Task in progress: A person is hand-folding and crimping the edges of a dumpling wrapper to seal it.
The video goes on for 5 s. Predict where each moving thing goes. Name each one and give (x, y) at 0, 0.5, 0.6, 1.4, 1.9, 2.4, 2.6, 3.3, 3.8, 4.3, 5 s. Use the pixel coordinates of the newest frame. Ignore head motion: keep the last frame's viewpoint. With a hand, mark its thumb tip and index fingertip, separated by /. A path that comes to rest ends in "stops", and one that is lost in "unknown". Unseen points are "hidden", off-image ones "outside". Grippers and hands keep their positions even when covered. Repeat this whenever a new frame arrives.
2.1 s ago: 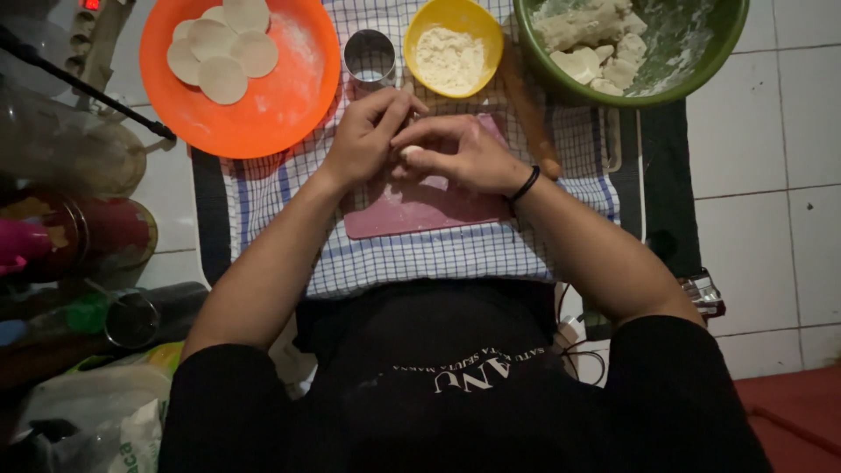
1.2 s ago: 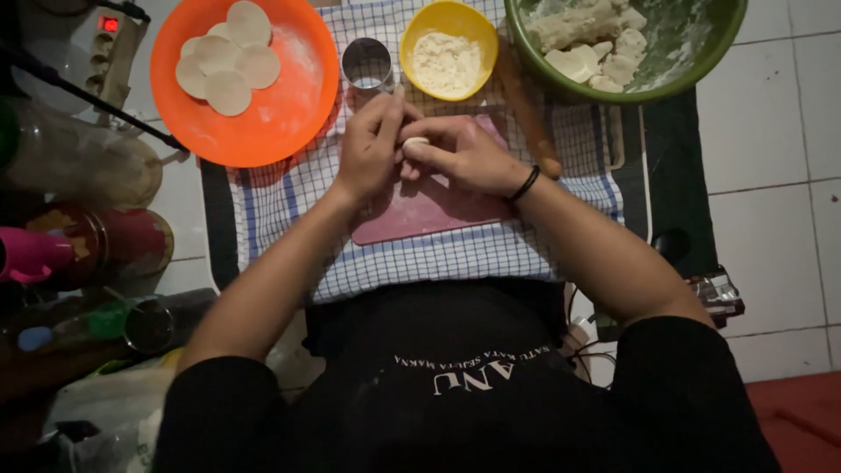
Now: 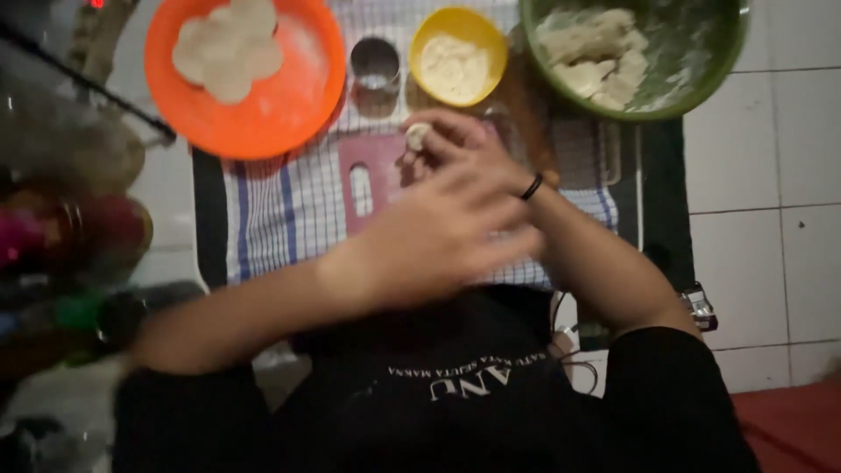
small white piece of dumpling dough: (418, 135) (419, 129) (414, 130) (423, 124) (428, 121) (428, 122) (426, 127) (419, 122) (421, 117) (408, 99) (406, 94)
left hand: (503, 236)/(521, 227) (517, 253)/(522, 239) (512, 242)/(514, 229) (437, 112)/(454, 81) (446, 149)/(455, 102) (451, 135)/(457, 120) (451, 138)/(454, 126) (425, 129)/(441, 113) (433, 143)/(442, 111) (422, 115)/(430, 101) (413, 111)/(415, 117)
right hand: (423, 136)/(405, 127) (425, 132)/(405, 119) (418, 132)/(399, 121) (420, 129)/(407, 101) (429, 114)/(422, 119) (428, 124)/(424, 124) (427, 130)/(419, 125) (434, 132)/(419, 122) (436, 128)/(432, 138) (432, 126)/(419, 136) (420, 132)/(429, 96)

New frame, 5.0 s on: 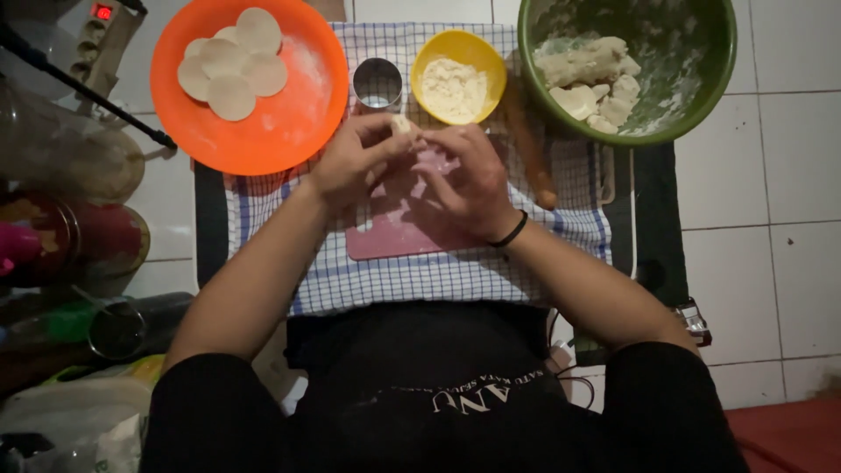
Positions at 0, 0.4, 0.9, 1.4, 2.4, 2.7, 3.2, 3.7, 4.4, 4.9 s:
small white piece of dumpling dough: (402, 126) (418, 154) (414, 155) (418, 168) (423, 168) (424, 170) (424, 172) (425, 172) (420, 160) (419, 154)
left hand: (408, 142)/(411, 147) (433, 170)/(432, 168) (424, 158)/(429, 165) (421, 163)/(432, 168) (419, 165)/(425, 174) (419, 166)/(424, 175) (418, 169)/(428, 175) (419, 170)/(426, 178) (413, 167)/(428, 150) (422, 167)/(437, 152)
right hand: (415, 162)/(424, 128) (407, 176)/(406, 132) (406, 178)/(405, 140) (406, 185)/(402, 150) (411, 177)/(406, 153) (410, 175)/(406, 156) (409, 175)/(407, 161) (412, 175)/(407, 161) (417, 171)/(409, 142) (419, 168)/(413, 143)

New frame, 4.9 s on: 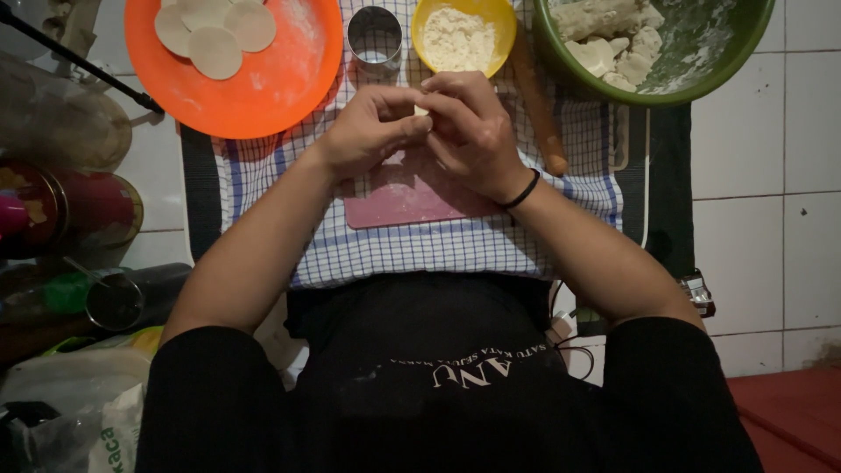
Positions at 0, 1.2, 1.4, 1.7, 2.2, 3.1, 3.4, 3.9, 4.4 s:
left hand: (425, 128)/(442, 111) (431, 127)/(449, 102) (432, 123)/(448, 99) (428, 114)/(445, 96) (423, 102)/(444, 99) (421, 99)/(442, 97) (423, 107)/(440, 97) (428, 114)/(444, 105) (430, 114)/(452, 110)

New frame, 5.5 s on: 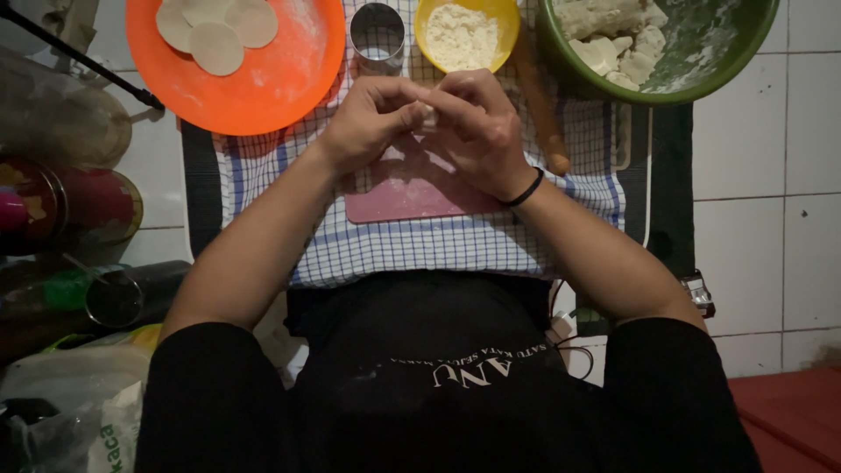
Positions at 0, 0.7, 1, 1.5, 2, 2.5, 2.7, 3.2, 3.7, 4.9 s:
left hand: (425, 115)/(437, 106) (421, 109)/(435, 96) (421, 111)/(430, 99) (427, 111)/(435, 100) (427, 113)/(437, 106) (433, 131)/(448, 115) (437, 130)/(445, 111) (440, 117)/(448, 103) (443, 118)/(454, 108) (445, 119)/(443, 133)
right hand: (420, 132)/(417, 95) (422, 122)/(424, 90) (423, 119)/(423, 95) (420, 117)/(423, 90) (429, 120)/(417, 92) (426, 128)/(419, 101) (426, 125)/(418, 98) (429, 109)/(419, 87) (430, 115)/(421, 90) (421, 119)/(422, 86)

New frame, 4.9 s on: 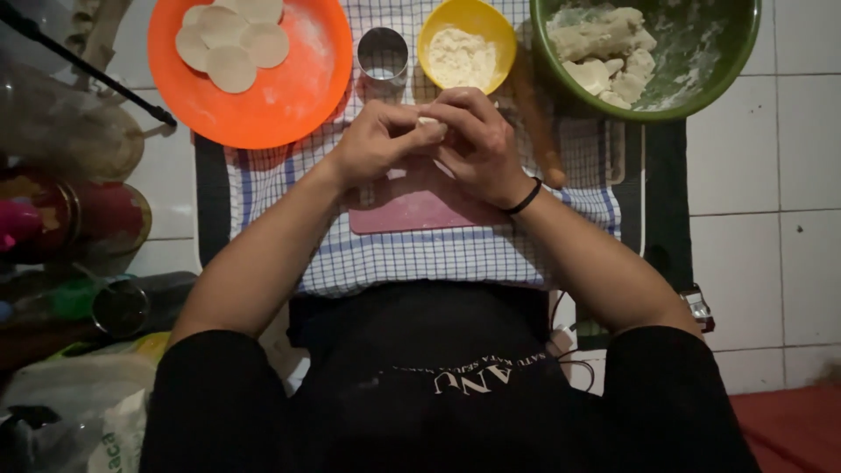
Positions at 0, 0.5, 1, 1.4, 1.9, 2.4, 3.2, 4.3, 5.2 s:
small white piece of dumpling dough: (428, 125) (431, 124) (420, 124) (418, 129) (423, 142) (424, 136) (414, 130) (428, 127) (425, 126)
left hand: (442, 139)/(440, 152) (427, 129)/(435, 144) (430, 132)/(446, 139) (429, 133)/(423, 161) (425, 129)/(413, 164) (419, 124)/(414, 159) (432, 143)/(429, 161) (435, 150)/(442, 153) (431, 148)/(442, 149)
right hand: (420, 139)/(419, 109) (424, 141)/(422, 103) (422, 140)/(416, 115) (419, 143)/(428, 104) (413, 155)/(412, 125) (413, 152)/(409, 115) (425, 151)/(408, 116) (428, 140)/(421, 107) (425, 151)/(415, 104)

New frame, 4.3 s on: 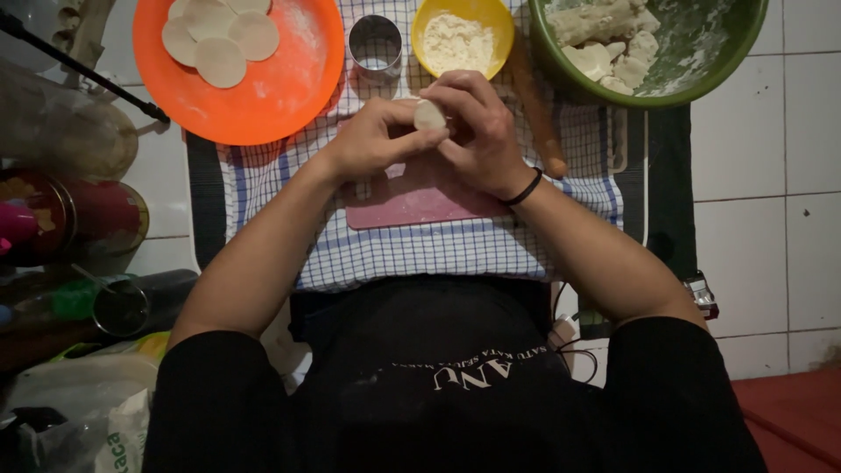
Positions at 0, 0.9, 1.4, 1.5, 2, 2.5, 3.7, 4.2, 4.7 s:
left hand: (437, 141)/(443, 144) (433, 139)/(443, 140) (429, 125)/(442, 132) (426, 119)/(431, 142) (428, 114)/(425, 143) (437, 123)/(446, 113) (424, 121)/(431, 111) (427, 120)/(424, 120) (416, 106)/(424, 111)
right hand: (430, 131)/(423, 97) (426, 142)/(417, 93) (431, 142)/(418, 86) (422, 133)/(420, 87) (427, 127)/(419, 91) (444, 119)/(443, 69) (423, 138)/(432, 146) (424, 139)/(418, 137) (424, 129)/(420, 137)

